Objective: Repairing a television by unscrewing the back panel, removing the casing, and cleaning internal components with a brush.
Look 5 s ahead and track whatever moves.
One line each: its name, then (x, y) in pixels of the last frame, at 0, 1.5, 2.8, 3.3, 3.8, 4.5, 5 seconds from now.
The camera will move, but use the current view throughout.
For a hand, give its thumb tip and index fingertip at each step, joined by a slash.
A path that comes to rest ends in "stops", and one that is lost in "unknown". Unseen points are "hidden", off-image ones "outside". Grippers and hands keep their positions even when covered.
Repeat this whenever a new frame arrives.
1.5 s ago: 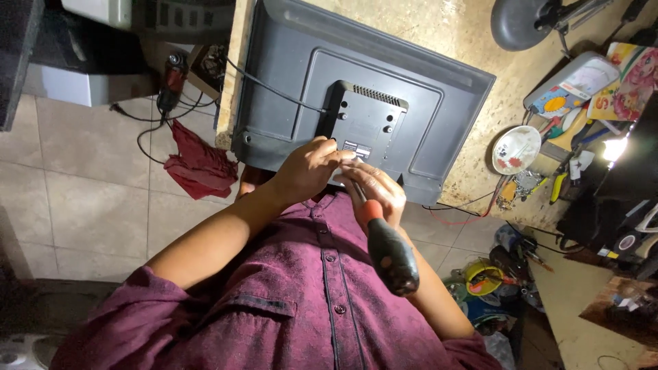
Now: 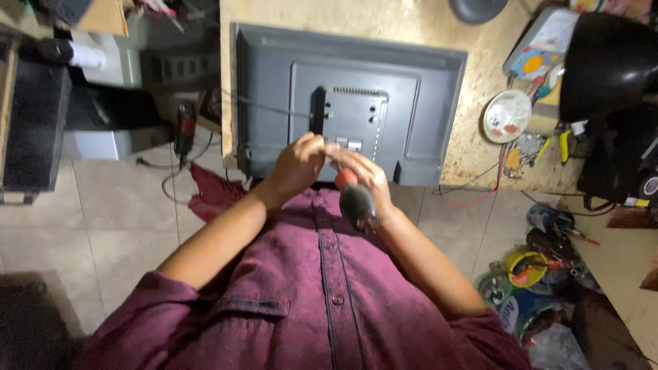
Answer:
long screwdriver with black and orange handle: (347, 181) (419, 184) (451, 264) (438, 252) (464, 245) (430, 124) (413, 116)
left hand: (325, 148)/(325, 152) (280, 126)/(279, 119) (362, 123)/(363, 125) (382, 130)/(385, 130) (367, 89)/(362, 99) (342, 125)/(330, 104) (345, 126)/(328, 103)
right hand: (329, 169)/(328, 147) (362, 180)/(356, 175) (440, 230)/(439, 227) (432, 224)/(438, 218) (447, 195)/(450, 179) (395, 108)/(398, 110) (386, 104)/(388, 105)

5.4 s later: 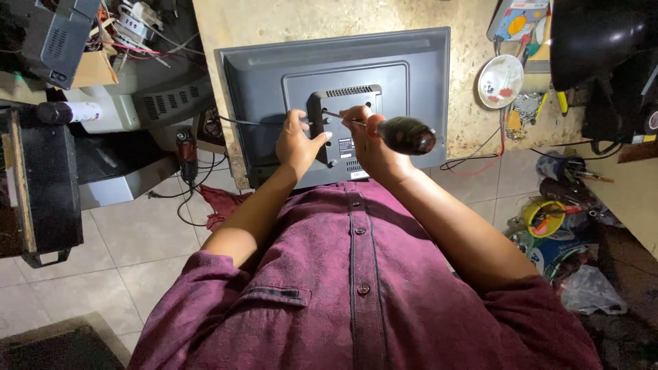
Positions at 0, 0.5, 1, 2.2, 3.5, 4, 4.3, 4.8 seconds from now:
long screwdriver with black and orange handle: (374, 125) (360, 129) (348, 118) (350, 97) (384, 88) (378, 92) stops
left hand: (326, 137)/(303, 116) (340, 117)/(335, 110) (333, 111)/(332, 100) (330, 110)/(334, 100) (357, 100)/(360, 89) stops
right hand: (352, 121)/(350, 119) (336, 118)/(345, 117) (336, 123)/(338, 107) (346, 113)/(366, 89) (368, 104)/(422, 80) (363, 108)/(413, 83) (378, 106)/(395, 79) (366, 104)/(401, 79)

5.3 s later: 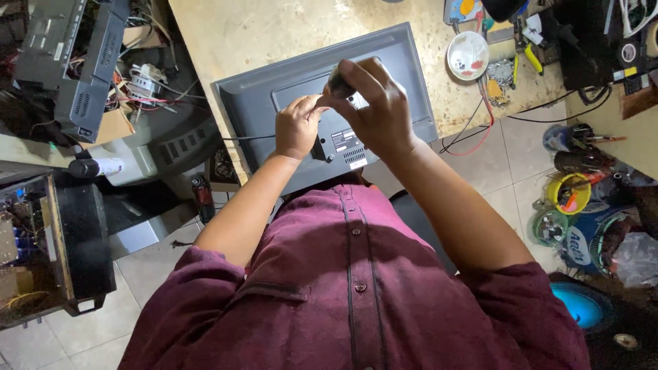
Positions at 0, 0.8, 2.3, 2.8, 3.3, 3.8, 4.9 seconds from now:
long screwdriver with black and orange handle: (333, 89) (337, 84) (598, 177) (611, 184) (592, 177) (516, 187) (346, 94)
left hand: (325, 108)/(321, 100) (326, 106)/(325, 98) (426, 94)/(424, 93) (439, 92)/(434, 91) (398, 154)/(396, 148) (330, 165)/(325, 163) (306, 117)/(311, 113)
right hand: (322, 100)/(339, 65) (329, 91)/(349, 62) (550, 140)/(546, 139) (557, 148)/(554, 147) (511, 160)/(514, 157) (440, 181)/(445, 172) (324, 107)/(322, 91)

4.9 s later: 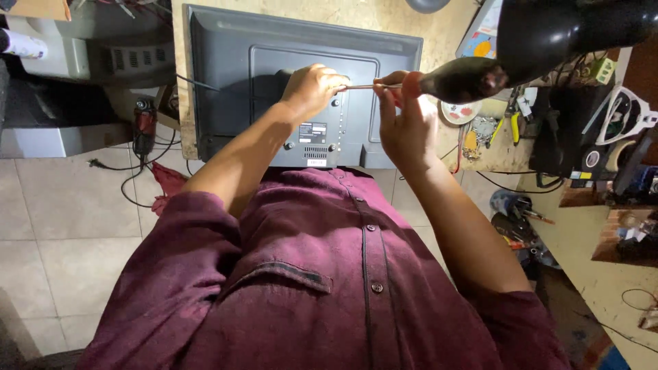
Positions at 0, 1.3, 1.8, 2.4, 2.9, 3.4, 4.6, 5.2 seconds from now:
long screwdriver with black and orange handle: (411, 85) (391, 90) (393, 82) (394, 75) (395, 71) (391, 73) (386, 65) (390, 62)
left hand: (340, 87)/(346, 85) (355, 95)/(351, 82) (350, 90)/(359, 83) (351, 85)/(369, 72) (364, 80)/(366, 73) (363, 83)/(358, 81) (310, 161)/(307, 120) (293, 154)/(282, 115)
right hand: (381, 89)/(388, 73) (360, 85)/(374, 90) (365, 82)/(363, 64) (376, 94)/(411, 40) (378, 70)/(446, 30) (379, 71)/(427, 35) (379, 72)/(404, 63) (385, 69)/(428, 43)

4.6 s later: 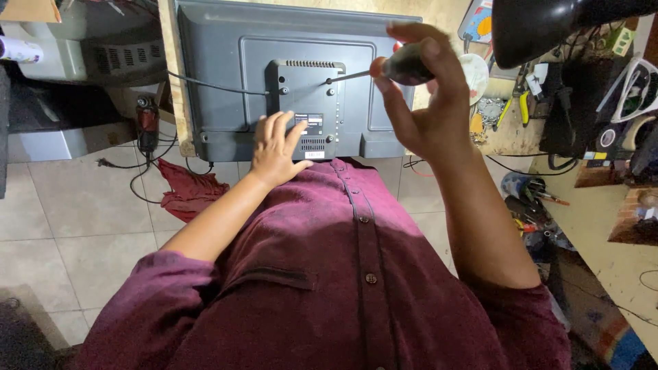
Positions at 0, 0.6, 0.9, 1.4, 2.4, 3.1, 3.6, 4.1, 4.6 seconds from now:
long screwdriver with black and orange handle: (378, 70) (382, 68) (381, 68) (371, 66) (372, 60) (619, 222) (555, 166) (557, 157) (542, 186)
left hand: (309, 162)/(304, 121) (292, 155)/(278, 116) (292, 156)/(279, 117) (295, 155)/(275, 118) (298, 152)/(278, 117) (374, 162)/(380, 128) (373, 157)/(385, 127) (377, 159)/(382, 127) (401, 160)/(393, 125)
right hand: (371, 77)/(397, 67) (378, 74)/(421, 49) (368, 78)/(396, 61) (370, 74)/(381, 57) (367, 67)/(380, 37) (649, 259)/(636, 206) (541, 172)/(591, 181) (544, 158)/(575, 144) (509, 167)/(509, 160)

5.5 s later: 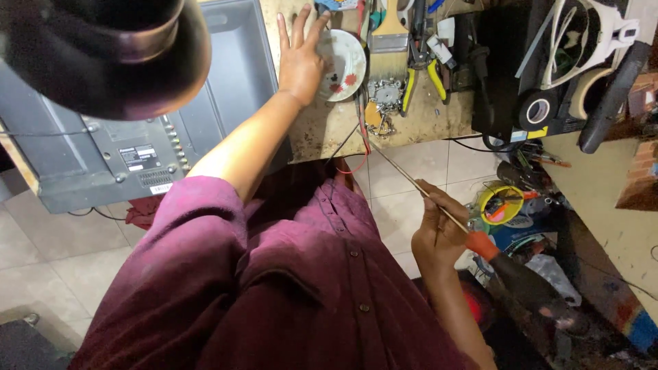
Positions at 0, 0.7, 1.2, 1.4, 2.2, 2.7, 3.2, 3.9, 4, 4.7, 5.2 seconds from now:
long screwdriver with black and orange handle: (479, 243) (486, 259) (452, 268) (415, 258) (320, 218) (314, 211) (302, 210) (295, 212) (295, 204) (269, 205) (272, 196)
left hand: (324, 57)/(328, 34) (313, 107)/(322, 107) (312, 136)/(321, 136) (304, 142)/(314, 141) (283, 145)/(294, 142) (284, 145)/(293, 142) (281, 144)/(288, 145) (269, 154)/(283, 157) (257, 156)/(270, 166) (240, 168)/(236, 189) (243, 166)/(236, 186)
right hand: (427, 201)/(438, 199) (424, 205)/(431, 207) (390, 215)/(395, 222) (369, 214)/(364, 220) (281, 187)/(278, 188) (273, 186)/(265, 179) (261, 187)/(261, 175) (256, 184)/(252, 178) (253, 187)/(246, 172) (253, 219)/(235, 177) (249, 202)/(246, 185)

